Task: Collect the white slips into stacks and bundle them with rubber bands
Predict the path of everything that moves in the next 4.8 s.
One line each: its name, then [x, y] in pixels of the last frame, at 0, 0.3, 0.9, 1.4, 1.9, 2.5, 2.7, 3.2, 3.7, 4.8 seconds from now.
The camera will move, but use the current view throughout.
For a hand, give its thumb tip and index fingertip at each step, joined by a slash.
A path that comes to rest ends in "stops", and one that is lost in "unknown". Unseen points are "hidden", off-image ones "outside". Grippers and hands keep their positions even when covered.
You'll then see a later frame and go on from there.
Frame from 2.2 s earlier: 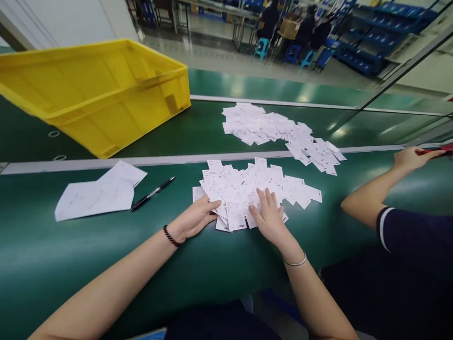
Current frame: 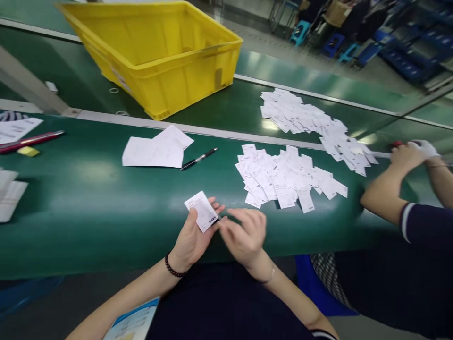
stack of white slips: [202, 211] [199, 215] [231, 214] [226, 214] [222, 216] [229, 211] [221, 207] [220, 195] [214, 191] [228, 201]
left hand: [198, 201]/[212, 200] [208, 210]/[211, 203] [242, 215]/[240, 206] [242, 217]/[238, 207] [229, 213]/[230, 201] [240, 208]/[241, 200] [231, 203]/[231, 195] [235, 194]/[230, 186] [229, 191]/[225, 183] [237, 201]/[240, 194]
right hand: [223, 229]/[224, 227] [249, 212]/[253, 197] [244, 233]/[256, 212] [299, 207]/[314, 200] [282, 196]/[280, 185] [249, 224]/[248, 212] [265, 186]/[274, 172] [253, 196]/[263, 182] [252, 208]/[241, 181] [238, 219]/[236, 181]

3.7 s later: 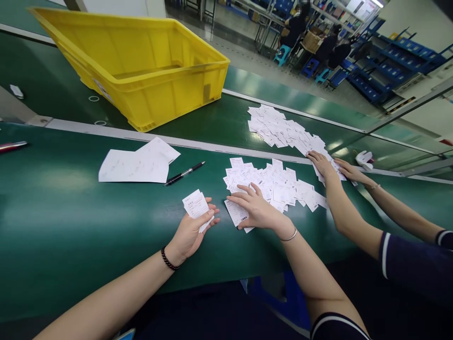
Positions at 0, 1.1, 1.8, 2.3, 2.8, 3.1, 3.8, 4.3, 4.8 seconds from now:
stack of white slips: [198, 210] [213, 220] [202, 209] [200, 211] [202, 211] stops
left hand: [214, 209]/[210, 200] [222, 219]/[225, 211] [215, 210]/[212, 198] [211, 209]/[210, 201] [208, 207]/[211, 201] [209, 208]/[212, 202] stops
right hand: [238, 224]/[228, 196] [223, 239]/[221, 200] [219, 213]/[226, 192] [249, 196]/[259, 182] [241, 195]/[249, 183] [253, 196]/[260, 183] [245, 191]/[247, 167] [243, 189]/[245, 159] [214, 224]/[206, 184]

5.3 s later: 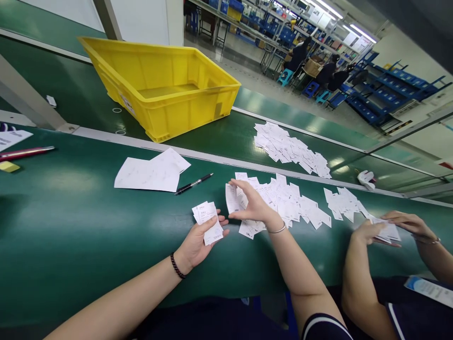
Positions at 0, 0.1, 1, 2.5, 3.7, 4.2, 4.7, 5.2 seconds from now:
left hand: [217, 217]/[218, 210] [218, 217]/[219, 206] [215, 215]/[219, 211] [217, 219]/[218, 212] [222, 224]/[224, 218] [223, 224]/[226, 219] [216, 218]/[218, 207] [215, 217]/[215, 203]
right hand: [227, 220]/[226, 184] [218, 234]/[217, 194] [223, 206]/[226, 182] [248, 222]/[255, 203] [234, 238]/[236, 201] [252, 216]/[250, 211] [238, 211]/[245, 196] [226, 225]/[232, 209]

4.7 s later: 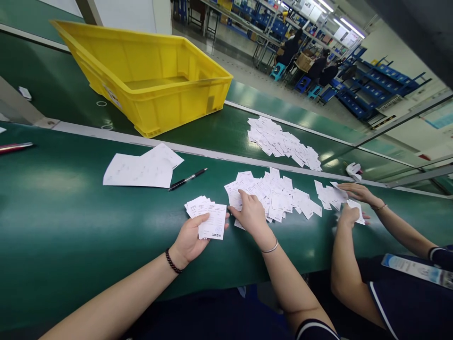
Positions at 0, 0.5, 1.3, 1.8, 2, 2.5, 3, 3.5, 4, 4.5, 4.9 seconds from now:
stack of white slips: [207, 217] [204, 213] [198, 216] [201, 217] [214, 224] [210, 223] [207, 222] [210, 224] [210, 227] [218, 235] [212, 227]
left hand: [211, 212]/[213, 201] [210, 211]/[210, 198] [203, 205]/[207, 199] [211, 209]/[210, 202] [221, 218]/[223, 214] [220, 219]/[223, 211] [219, 218]/[219, 209] [217, 218]/[221, 210] [223, 227]/[224, 214] [231, 238]/[232, 225] [221, 218]/[226, 213]
right hand: [233, 204]/[240, 190] [221, 218]/[227, 203] [232, 226]/[225, 201] [232, 218]/[231, 199] [221, 219]/[224, 198] [274, 205]/[282, 197] [283, 201]/[284, 201] [260, 225]/[264, 201] [271, 224]/[280, 202] [247, 232]/[248, 219] [264, 193]/[270, 182]

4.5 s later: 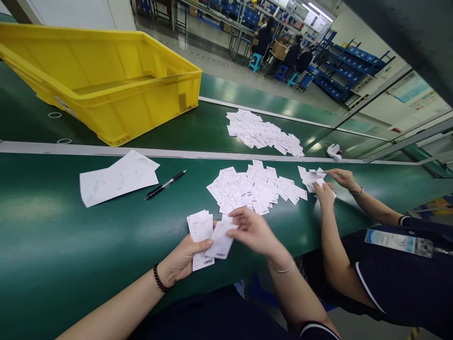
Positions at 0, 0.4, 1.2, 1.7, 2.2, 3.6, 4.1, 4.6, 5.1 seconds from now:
stack of white slips: [202, 239] [196, 231] [192, 209] [194, 209] [192, 209] [194, 208] [203, 213] [199, 213] [204, 215]
left hand: [215, 240]/[217, 226] [204, 221]/[210, 215] [199, 201]/[202, 197] [202, 205]/[200, 194] [202, 205]/[203, 198] [202, 204]/[204, 198] [212, 215]/[212, 204] [211, 214]/[212, 206] [214, 217]/[214, 203]
right hand: [231, 231]/[232, 217] [249, 187]/[254, 175] [235, 195]/[241, 185] [230, 191]/[237, 187] [223, 196]/[226, 194] [240, 193]/[246, 181] [214, 205]/[214, 199] [251, 192]/[256, 185] [215, 202]/[213, 201]

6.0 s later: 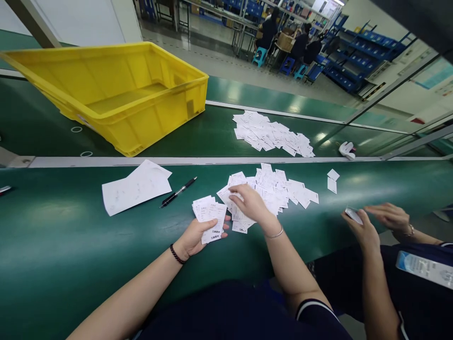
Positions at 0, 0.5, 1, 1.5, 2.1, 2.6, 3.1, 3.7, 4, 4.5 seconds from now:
stack of white slips: [210, 218] [202, 212] [206, 214] [213, 219] [209, 219] [205, 217] [200, 214] stops
left hand: [220, 219]/[223, 211] [216, 213]/[215, 206] [213, 211]/[216, 205] [222, 221]/[222, 211] [219, 219]/[220, 211] [214, 215]/[215, 207] [210, 212]/[208, 202] [210, 210]/[211, 203] stops
right hand: [230, 200]/[226, 193] [239, 190]/[240, 192] [262, 213]/[276, 201] [223, 230]/[234, 207] [269, 207]/[264, 201] [241, 194]/[242, 181] [214, 221]/[213, 219] [234, 200]/[239, 192] [221, 200]/[227, 194] [223, 202]/[228, 194]

